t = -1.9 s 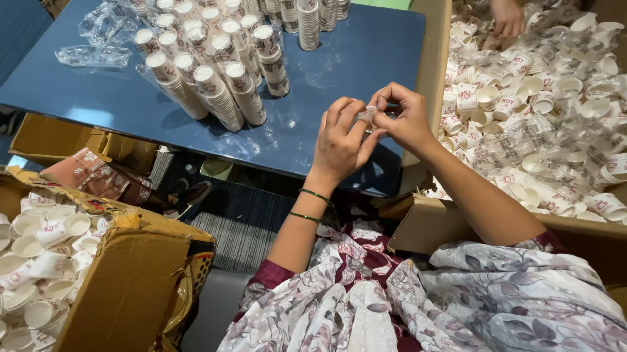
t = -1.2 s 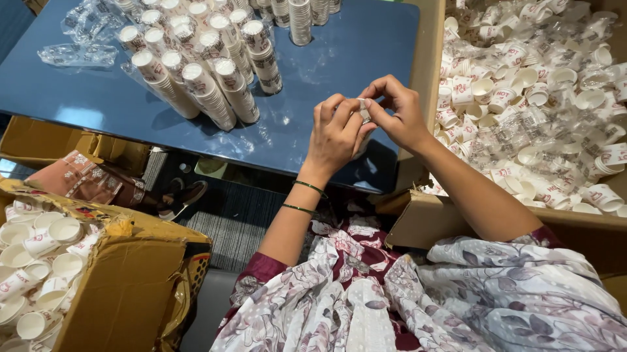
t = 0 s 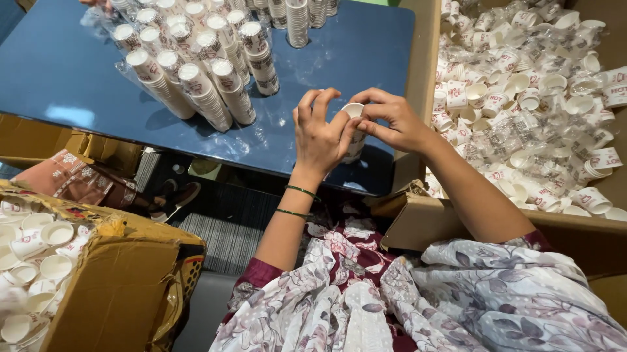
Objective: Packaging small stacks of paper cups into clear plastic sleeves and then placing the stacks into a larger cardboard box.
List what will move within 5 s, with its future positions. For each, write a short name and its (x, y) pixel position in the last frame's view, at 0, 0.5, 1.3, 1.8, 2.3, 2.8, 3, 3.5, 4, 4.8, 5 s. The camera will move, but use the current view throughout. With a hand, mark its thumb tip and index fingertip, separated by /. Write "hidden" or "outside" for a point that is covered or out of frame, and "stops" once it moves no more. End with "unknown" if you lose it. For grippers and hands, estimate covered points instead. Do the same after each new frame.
sleeved stack of paper cups: (354, 131) (352, 131) (327, 136) (260, 102) (249, 79) (268, 80) stops
stack of white printed paper cups: hidden hidden hidden hidden hidden hidden hidden hidden (483, 105) (473, 123) (470, 118)
left hand: (356, 119)/(347, 116) (360, 114)/(356, 111) (357, 129)/(329, 102) (284, 117)/(258, 125) (275, 102)/(255, 119) (321, 130)/(306, 107) (352, 135)/(350, 132) (442, 168)/(443, 161) (466, 154)/(465, 131) (475, 131)/(475, 105) (475, 126)/(469, 104)
right hand: (357, 127)/(359, 123) (359, 138)/(353, 117) (359, 104)/(351, 111) (354, 106)/(347, 112) (350, 112)/(342, 124) (363, 103)/(361, 108) (437, 81)/(435, 83) (472, 136)/(464, 124) (497, 118)/(494, 100) (487, 115)/(482, 90) (478, 112)/(482, 106)

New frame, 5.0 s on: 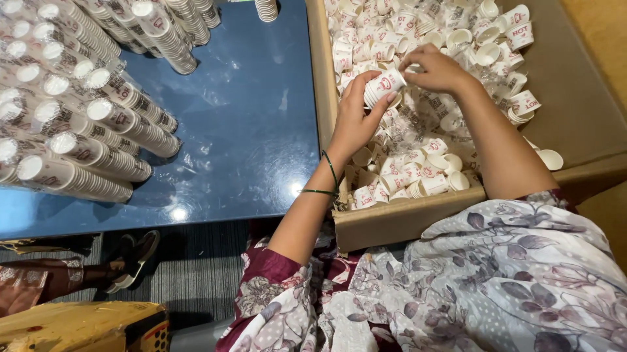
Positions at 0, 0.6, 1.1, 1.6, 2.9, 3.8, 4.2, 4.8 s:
stack of white printed paper cups: (384, 88) (386, 89) (387, 91) (377, 80) (378, 82) (376, 82) (366, 74) (382, 80)
left hand: (391, 96)/(378, 74) (394, 99)/(380, 75) (394, 99)/(382, 76) (382, 87)/(364, 63) (381, 84)/(376, 75) (376, 86)/(371, 73) (361, 76)/(364, 66) (377, 82)/(377, 75)
right hand: (399, 73)/(402, 65) (412, 105)/(412, 88) (430, 41)/(457, 7) (408, 47)/(381, 51) (399, 75)/(398, 73) (403, 56)/(380, 43) (373, 93)/(363, 82) (375, 105)/(375, 101)

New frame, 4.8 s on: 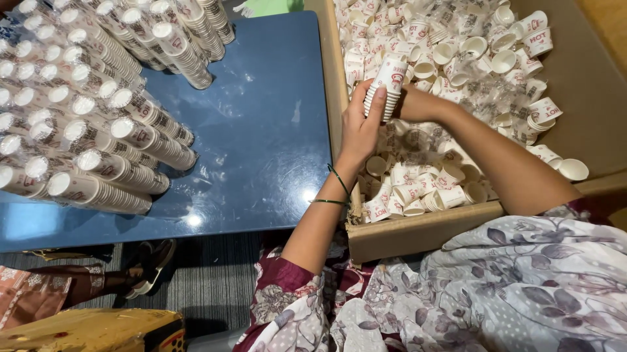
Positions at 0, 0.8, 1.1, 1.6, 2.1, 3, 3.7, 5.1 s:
stack of white printed paper cups: (386, 88) (382, 94) (392, 93) (385, 94) (393, 94) (415, 95) (411, 95) (427, 109)
left hand: (380, 90)/(381, 83) (390, 91)/(384, 82) (403, 96)/(390, 81) (395, 95)/(374, 81) (400, 102)/(387, 82) (414, 97)/(408, 86) (412, 96)/(405, 85) (429, 120)/(421, 87)
right hand: (380, 112)/(381, 108) (387, 89)/(381, 93) (380, 154)/(378, 152) (424, 65)/(426, 36) (424, 84)/(407, 64) (369, 179)/(368, 177) (449, 62)/(435, 52) (417, 68)/(387, 82)

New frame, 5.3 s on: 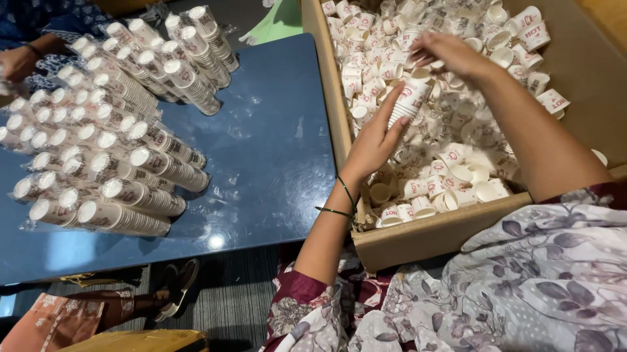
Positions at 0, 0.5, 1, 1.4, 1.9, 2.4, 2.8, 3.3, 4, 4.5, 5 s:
stack of white printed paper cups: (407, 106) (395, 105) (392, 105) (393, 108) (383, 103) (384, 101) (385, 103) (387, 104) (384, 101) (385, 102) (373, 100)
left hand: (407, 117)/(401, 83) (394, 113)/(386, 82) (391, 110)/(382, 78) (392, 114)/(385, 83) (382, 108)/(370, 75) (382, 108)/(370, 75) (383, 110)/(374, 77) (382, 111)/(371, 80) (379, 108)/(368, 75) (381, 110)/(371, 77) (370, 108)/(356, 75)
right hand: (426, 32)/(413, 48) (451, 86)/(453, 74) (417, 132)/(401, 128) (418, 33)/(423, 19) (410, 42)/(395, 48) (385, 134)/(383, 132) (383, 127)/(381, 118) (412, 53)/(415, 32) (378, 159)/(379, 157) (421, 34)/(419, 29) (403, 50)/(369, 69)

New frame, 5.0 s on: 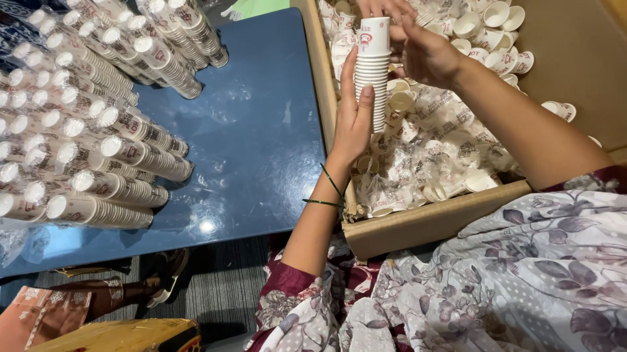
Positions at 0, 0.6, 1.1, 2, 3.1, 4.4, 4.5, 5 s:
stack of white printed paper cups: (372, 76) (375, 80) (376, 80) (388, 85) (363, 73) (370, 67) (358, 66) (279, 107)
left hand: (369, 85)/(354, 49) (370, 89)/(361, 56) (372, 88)/(360, 53) (381, 94)/(363, 58) (370, 90)/(347, 54) (374, 91)/(354, 56) (364, 89)/(344, 58) (296, 126)/(268, 108)
right hand: (404, 20)/(368, 43) (374, 135)/(370, 130) (375, 151)/(370, 143) (455, 5)/(439, 15) (369, 115)/(357, 93) (400, 28)/(378, 30) (405, 16)/(390, 26) (421, 70)/(409, 43)

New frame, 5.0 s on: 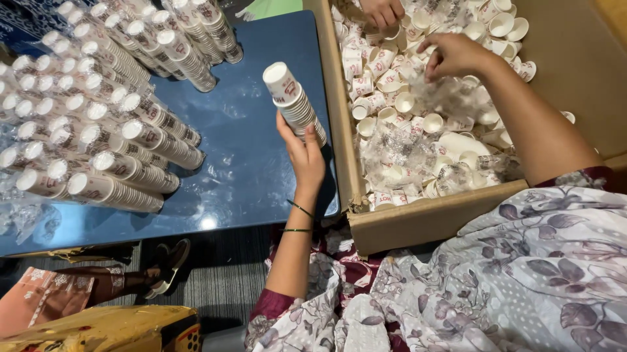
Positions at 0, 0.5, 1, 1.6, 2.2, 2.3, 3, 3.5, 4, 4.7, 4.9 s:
stack of white printed paper cups: (295, 104) (288, 139) (268, 136) stops
clear plastic sleeve: (441, 96) (408, 114) (393, 137) (427, 127) (363, 139) (323, 148) (271, 81) (272, 122) (247, 102) (283, 110) (286, 124)
left hand: (309, 124)/(282, 105) (307, 149)/(269, 142) (369, 127)/(363, 102) (355, 129)/(356, 126) (325, 121)/(321, 121) (302, 122)/(300, 123) (265, 127)/(275, 142) (260, 132)/(269, 140) (262, 120)/(258, 125) (279, 143)/(275, 151) (282, 151)/(277, 157)
right hand: (429, 78)/(419, 52) (398, 80)/(386, 49) (383, 114)/(351, 70) (356, 112)/(330, 105) (343, 93)/(350, 80) (324, 90)/(327, 70) (291, 98)/(291, 109) (289, 109)/(298, 93) (291, 96)/(289, 91) (306, 122)/(305, 119) (302, 135)/(301, 132)

